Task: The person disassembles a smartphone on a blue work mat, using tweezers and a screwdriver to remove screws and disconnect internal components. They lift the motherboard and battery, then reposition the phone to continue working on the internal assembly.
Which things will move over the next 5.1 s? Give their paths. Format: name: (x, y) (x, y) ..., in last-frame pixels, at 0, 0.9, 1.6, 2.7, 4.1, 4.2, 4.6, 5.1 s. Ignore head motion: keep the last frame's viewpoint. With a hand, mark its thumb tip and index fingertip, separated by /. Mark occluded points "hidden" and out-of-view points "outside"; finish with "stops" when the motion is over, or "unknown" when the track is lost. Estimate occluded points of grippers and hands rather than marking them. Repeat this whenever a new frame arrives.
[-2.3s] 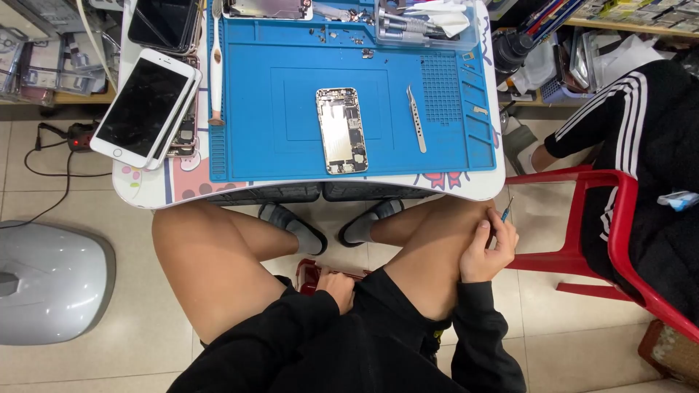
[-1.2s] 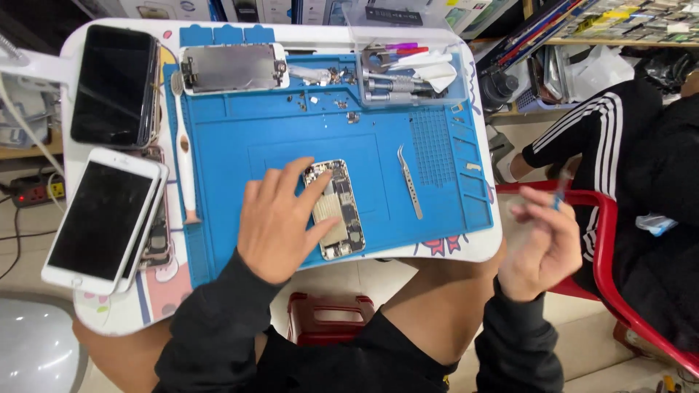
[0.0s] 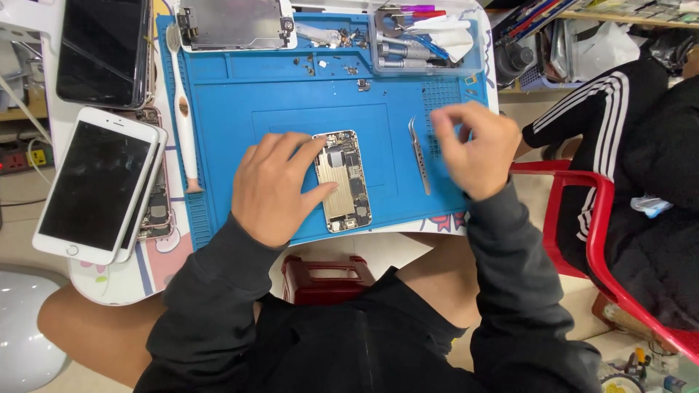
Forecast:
opened smartphone chassis: (343, 181) (343, 183) (344, 184) (345, 185) (334, 161) (331, 160) (324, 163) (311, 161)
curved metal tweezers: (419, 157) (435, 146) (444, 119) (421, 112) (437, 132) (417, 154) (400, 173) (391, 183)
left hand: (330, 187)/(322, 143) (326, 174)/(332, 154) (331, 176)/(330, 155) (344, 165)/(334, 147) (337, 198)/(341, 176) (323, 196)/(331, 175) (303, 194)/(316, 191) (341, 179)/(343, 163)
right hand: (435, 109)/(434, 115) (441, 140)/(433, 130) (442, 116)/(436, 113) (413, 107)/(412, 105) (434, 133)/(437, 136) (414, 156)/(417, 156) (394, 173)/(398, 178) (386, 181)/(387, 183)

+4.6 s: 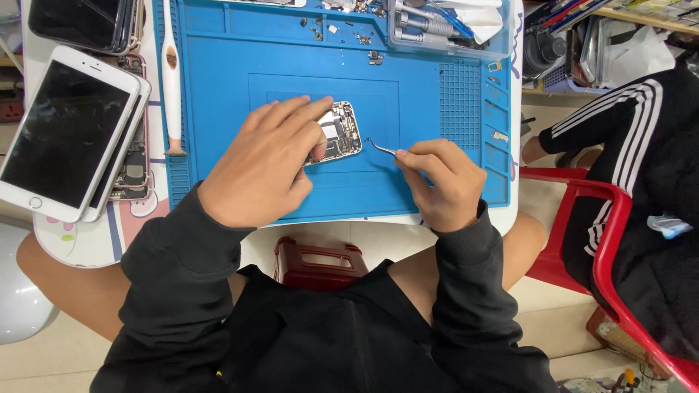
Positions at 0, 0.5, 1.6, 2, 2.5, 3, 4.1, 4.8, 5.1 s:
opened smartphone chassis: (322, 134) (309, 130) (305, 132) (305, 132) (308, 130) (306, 132) (301, 139) stops
curved metal tweezers: (404, 156) (394, 164) (391, 162) (391, 163) (393, 161) (394, 162) (342, 154) (343, 149) (353, 145)
left hand: (295, 166)/(309, 164) (339, 155)/(342, 137) (339, 158)/(345, 140) (339, 156)/(347, 141) (341, 155)/(348, 142) (341, 161)/(338, 134) (301, 162)/(297, 134) (299, 166)/(300, 134) (303, 164)/(302, 132)
right hand: (398, 155)/(402, 161) (388, 162)/(388, 164) (389, 161)/(386, 155) (392, 160)/(389, 158) (390, 161)/(389, 157) (390, 160)/(390, 158) (350, 152)/(341, 150) (351, 147)/(341, 147) (364, 143)/(353, 141)

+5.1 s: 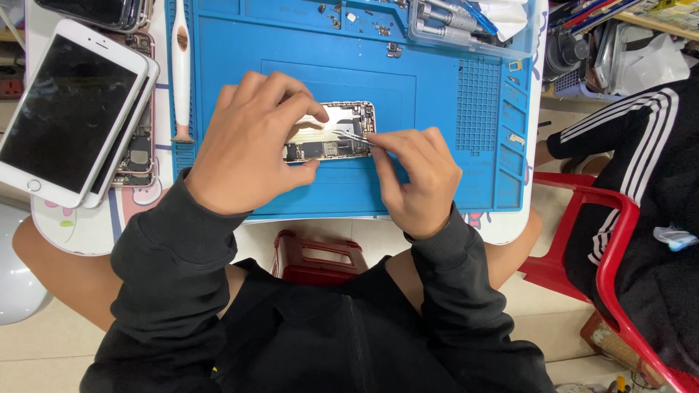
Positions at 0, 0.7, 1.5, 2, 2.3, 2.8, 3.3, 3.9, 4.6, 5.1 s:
opened smartphone chassis: (315, 132) (318, 132) (316, 132) (317, 132) (317, 132) (317, 133) (319, 132) (322, 133) (332, 138) (332, 139)
curved metal tweezers: (369, 142) (383, 139) (389, 137) (386, 138) (384, 140) (387, 141) (387, 140) (418, 149) (420, 167) (421, 166)
left hand: (315, 159)/(316, 126) (326, 159)/(320, 122) (329, 161)/(321, 122) (329, 160)/(322, 122) (332, 162)/(322, 123) (333, 161)/(322, 124) (334, 161)/(326, 126) (332, 161)/(335, 121) (321, 160)/(337, 144) (322, 159)/(338, 148)
right hand: (380, 140)/(370, 138) (391, 139)/(384, 135) (393, 138)/(386, 130) (393, 138)/(384, 134) (390, 141)/(383, 135) (393, 142)/(386, 139) (393, 140)/(385, 135) (414, 146)/(403, 139) (414, 161)/(405, 163) (412, 160)/(404, 162)

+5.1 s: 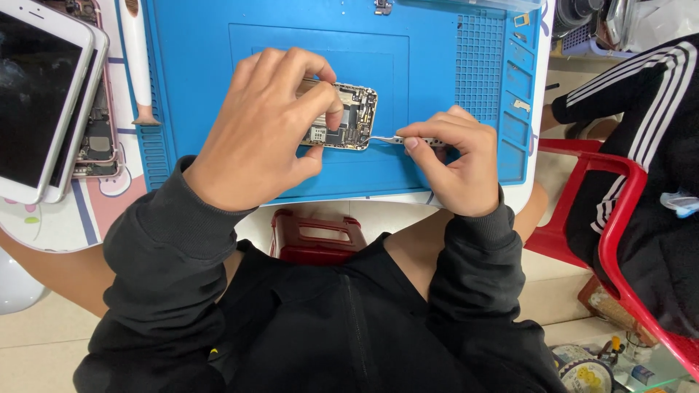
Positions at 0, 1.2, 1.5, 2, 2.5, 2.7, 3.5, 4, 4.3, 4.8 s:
opened smartphone chassis: (317, 115) (312, 114) (305, 111) (297, 103) (295, 96) (297, 95) (294, 93) stops
curved metal tweezers: (417, 141) (419, 135) (437, 112) (480, 125) (500, 60) (483, 35) (439, 83) (490, 46) (440, 60) (437, 53)
left hand: (307, 137)/(324, 125) (306, 137)/(319, 127) (305, 145)/(312, 119) (309, 133)/(309, 116) (313, 126)/(317, 116) (336, 126)/(328, 108) (357, 112)/(351, 106) (356, 87)/(352, 99) (359, 85)/(353, 92) (355, 86)/(350, 91)
right hand: (407, 134)/(399, 137) (424, 127)/(415, 113) (445, 122)/(420, 127) (469, 119)/(467, 86) (470, 42)/(460, 45) (451, 22)/(440, 39) (401, 88)/(394, 99) (448, 61)/(444, 55) (448, 55)/(424, 56) outside

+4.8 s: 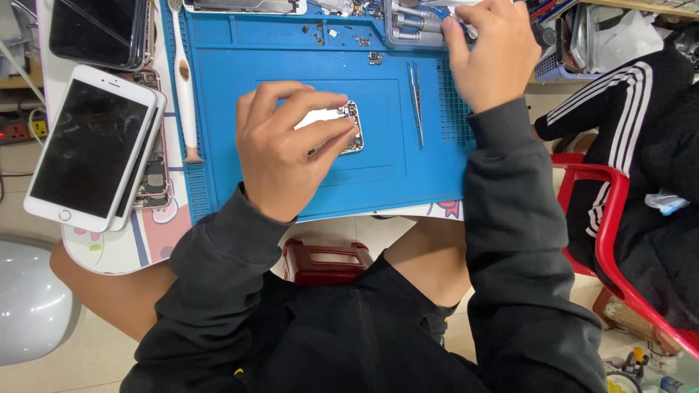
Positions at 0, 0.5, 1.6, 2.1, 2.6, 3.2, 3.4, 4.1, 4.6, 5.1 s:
blue-handled screwdriver: (461, 24) (480, 60) (421, 134) (416, 136) (416, 138) (421, 141) (422, 140) (423, 139) (388, 128) (382, 130)
left hand: (356, 120)/(353, 124) (354, 117)/(349, 123) (366, 123)/(363, 133) (367, 128)/(363, 132) (369, 128)/(365, 134) (377, 138)/(366, 136) (376, 135)/(366, 142) (361, 143)/(350, 133) (351, 152)/(348, 138) (352, 151)/(347, 138)
right hand: (450, 17)/(458, 16) (460, 55)/(464, 60) (415, 131)/(400, 134) (409, 134)/(397, 134) (408, 135)/(397, 134) (415, 137)/(404, 135) (417, 136)/(404, 135) (418, 134)/(405, 136) (378, 123)/(375, 131) (371, 130)/(367, 136)

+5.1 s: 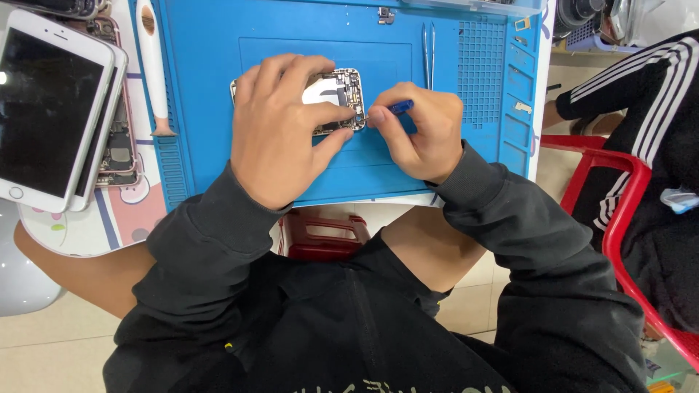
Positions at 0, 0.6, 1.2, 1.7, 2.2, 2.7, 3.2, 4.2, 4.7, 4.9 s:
blue-handled screwdriver: (391, 110) (388, 113) (382, 118) (378, 114) (370, 120) (368, 117) (365, 113) (371, 116) (373, 117) (451, 59)
right hand: (379, 107)/(373, 113) (372, 111)/(373, 114) (361, 117)/(367, 118) (353, 117)/(357, 100) (392, 108)/(365, 97) (383, 104)/(357, 95) (374, 97)/(360, 99) (370, 114)/(358, 109) (364, 112)/(367, 92) (418, 59)/outside

